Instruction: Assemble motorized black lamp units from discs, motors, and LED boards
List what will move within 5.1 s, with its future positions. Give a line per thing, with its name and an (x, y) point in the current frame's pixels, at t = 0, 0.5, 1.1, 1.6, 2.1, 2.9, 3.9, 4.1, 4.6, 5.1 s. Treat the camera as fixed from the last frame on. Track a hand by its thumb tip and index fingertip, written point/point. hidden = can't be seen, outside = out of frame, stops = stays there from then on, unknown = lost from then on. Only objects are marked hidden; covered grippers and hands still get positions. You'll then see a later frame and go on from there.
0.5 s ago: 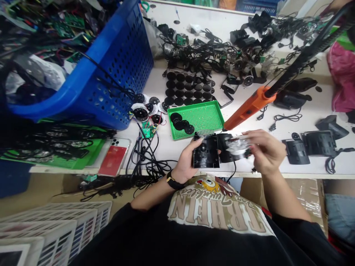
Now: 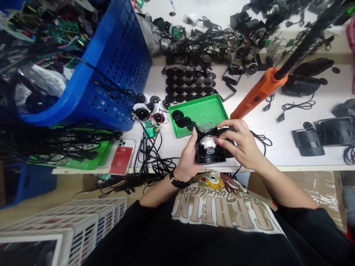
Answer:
motor assembly with white plate and black disc: (209, 143) (209, 143) (208, 142) (208, 143) (209, 143) (212, 145) (216, 150) (215, 150) (209, 146) (207, 143)
left hand: (197, 128)/(213, 124) (196, 126)/(213, 126) (196, 125)/(214, 128) (197, 126)/(212, 127) (200, 127)/(213, 128) (211, 138)/(211, 128) (214, 148)/(208, 128) (214, 147)/(207, 129) (204, 132)/(212, 131) (202, 130)/(208, 130)
right hand: (219, 140)/(219, 143) (219, 139)/(219, 142) (217, 137)/(217, 141) (216, 139)/(215, 143) (217, 140)/(216, 144) (219, 142)/(222, 131) (223, 145)/(218, 134) (222, 145)/(217, 135) (233, 139)/(224, 129) (217, 162)/(215, 135)

